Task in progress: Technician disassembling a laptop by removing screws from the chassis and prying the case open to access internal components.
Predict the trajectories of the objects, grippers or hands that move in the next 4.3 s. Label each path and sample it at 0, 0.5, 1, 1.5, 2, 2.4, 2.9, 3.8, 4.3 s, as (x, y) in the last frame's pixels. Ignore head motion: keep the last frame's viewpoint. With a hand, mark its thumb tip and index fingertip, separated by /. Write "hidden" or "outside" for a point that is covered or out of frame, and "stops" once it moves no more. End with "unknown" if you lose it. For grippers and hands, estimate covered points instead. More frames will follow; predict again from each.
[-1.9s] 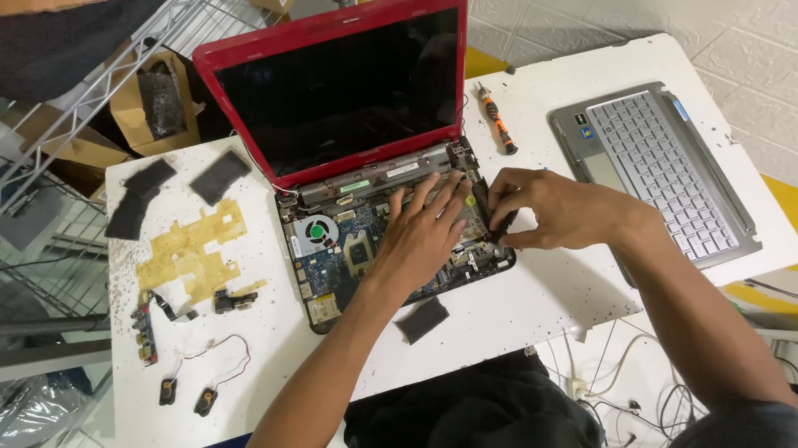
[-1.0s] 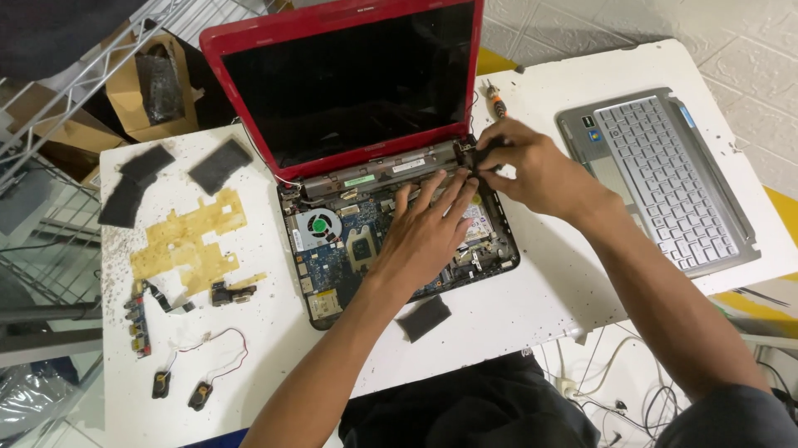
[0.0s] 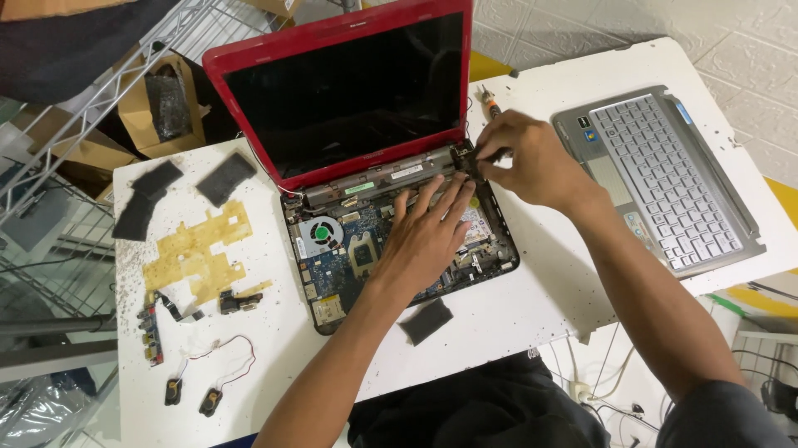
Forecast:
black foam pad: (484, 158) (468, 156) (502, 145) (492, 164) (494, 156) (472, 153) (475, 154) (475, 172) (492, 196)
right hand: (476, 171)/(478, 158) (467, 165)/(465, 154) (484, 163)/(490, 152) (482, 179)/(479, 174) (489, 167)/(486, 162) (473, 159)/(466, 154) (472, 159)/(474, 155) (474, 177)/(469, 169) (493, 195)/(485, 192)

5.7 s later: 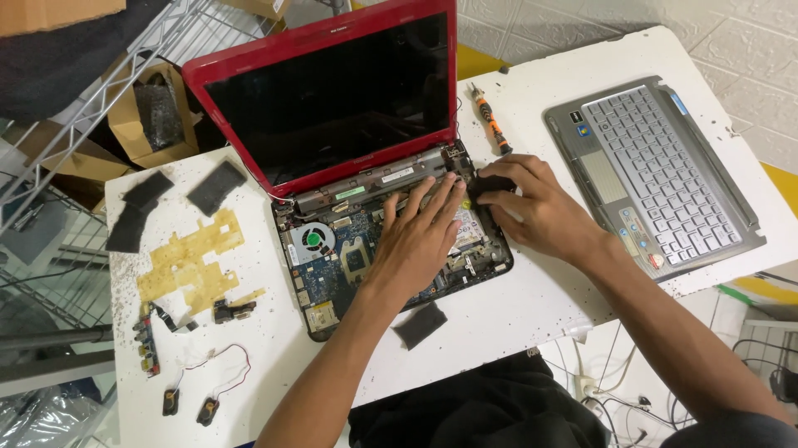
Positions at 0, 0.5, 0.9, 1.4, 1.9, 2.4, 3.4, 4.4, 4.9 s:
black foam pad: (491, 187) (498, 215) (504, 216) (523, 209) (573, 208) (512, 240) (523, 281) (504, 276) (504, 276)
orange and black screwdriver: (491, 121) (491, 121) (491, 121) (491, 121) (491, 121) (491, 121) (491, 121) (559, 186) (534, 240)
left hand: (458, 224)/(462, 185) (456, 220)/(461, 184) (456, 222)/(462, 186) (456, 223)/(462, 186) (457, 223)/(463, 185) (460, 223)/(465, 187) (455, 224)/(461, 186) (495, 256)/(461, 183) (497, 308)/(474, 196)
right hand: (490, 203)/(481, 202) (503, 239)/(493, 232) (504, 244)/(493, 241) (531, 203)/(526, 192) (585, 213)/(587, 201) (512, 254)/(502, 241) (525, 276)/(513, 258) (568, 164)/(565, 178) (547, 234)/(534, 233)

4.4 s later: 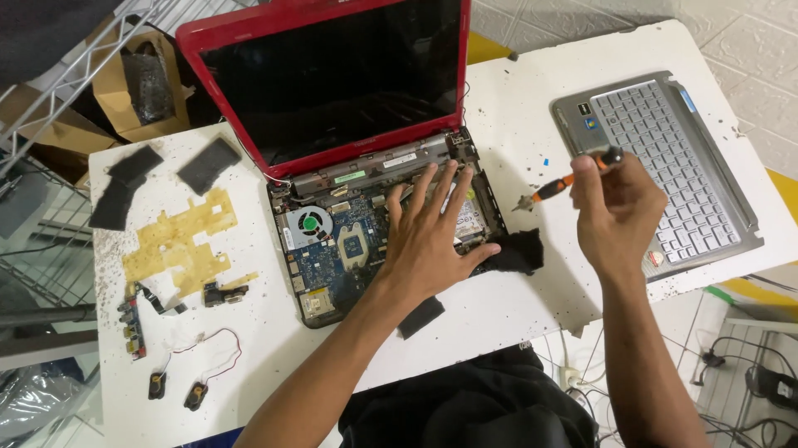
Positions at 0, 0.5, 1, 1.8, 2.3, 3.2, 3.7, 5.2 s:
orange and black screwdriver: (571, 178) (542, 232) (526, 232) (494, 238) (487, 243) (485, 242) hidden (328, 244)
left hand: (498, 247)/(467, 170) (500, 300)/(481, 185) (493, 287)/(482, 188) (484, 285)/(480, 191) (470, 272)/(477, 191) (437, 280)/(475, 189) (480, 286)/(467, 188) (303, 252)/(302, 243)
right hand: (582, 155)/(578, 170) (557, 227)/(542, 225) (533, 224)/(525, 223) (474, 238)/(504, 232) (470, 252)/(511, 229) (477, 250)/(504, 220) (464, 251)/(483, 242) (326, 241)/(331, 241)

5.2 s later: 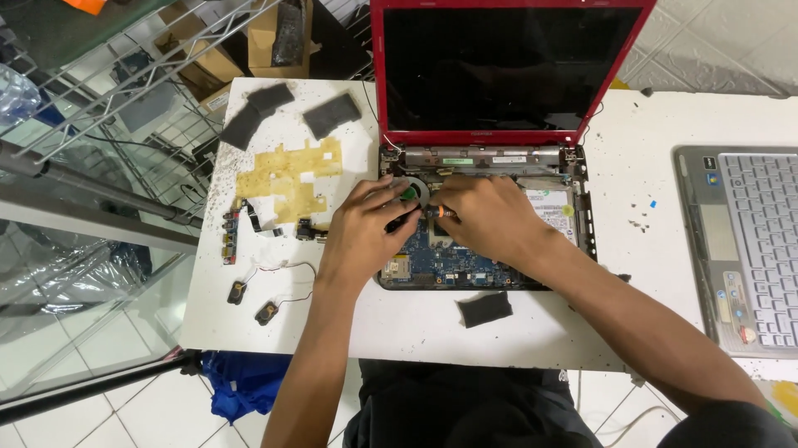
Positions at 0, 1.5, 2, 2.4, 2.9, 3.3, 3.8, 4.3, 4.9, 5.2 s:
orange and black screwdriver: (441, 213) (445, 212) (459, 174) (468, 170) (703, 134) (673, 234) (653, 238) (658, 249) (642, 248) (624, 252)
left hand: (417, 212)/(419, 204) (425, 206)/(416, 214) (418, 194)/(419, 188) (431, 179)/(428, 168) (481, 207)/(486, 162) (506, 204)/(507, 179) (546, 222)/(557, 194) (551, 261)/(561, 248) stops
right hand: (441, 209)/(443, 211) (441, 211)/(439, 204) (459, 178)/(453, 171) (464, 170)/(458, 162) (717, 81)/(638, 116) (698, 200)/(633, 228) (634, 237)/(610, 243) (642, 245)/(622, 247) (615, 243)/(612, 247) (596, 245)/(614, 230)

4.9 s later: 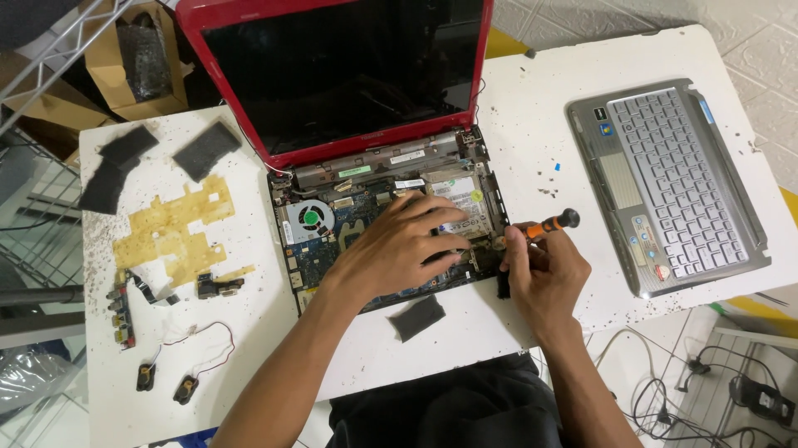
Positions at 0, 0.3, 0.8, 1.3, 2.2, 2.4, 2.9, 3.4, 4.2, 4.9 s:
orange and black screwdriver: (539, 229) (517, 243) (544, 253) (529, 243) (513, 252) (515, 252) hidden hidden hidden hidden
right hand: (512, 231)/(513, 234) (491, 241)/(503, 223) (511, 250)/(592, 246) (496, 252)/(565, 237) (491, 263)/(525, 240) (491, 267)/(527, 248) (502, 259)/(526, 260) (519, 282)/(496, 280) (520, 270)/(514, 269) (511, 264)/(503, 264)

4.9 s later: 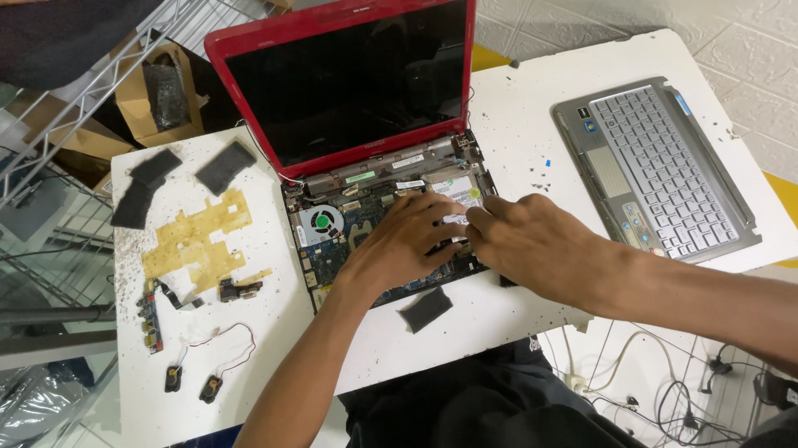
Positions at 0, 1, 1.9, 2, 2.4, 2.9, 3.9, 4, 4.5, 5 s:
left hand: (461, 246)/(456, 240) (460, 247)/(464, 240) (462, 247)/(460, 240) (461, 247)/(457, 239) (461, 247)/(465, 240) (468, 254)/(468, 248) stops
right hand: (510, 240)/(503, 241) (519, 243)/(508, 242) (523, 241)/(515, 246) (513, 242)/(497, 246) (526, 246)/(522, 250) (521, 249)/(494, 250) (520, 244)/(506, 243) (539, 248)/(526, 253) (532, 245)/(523, 250) (522, 256)/(528, 254)

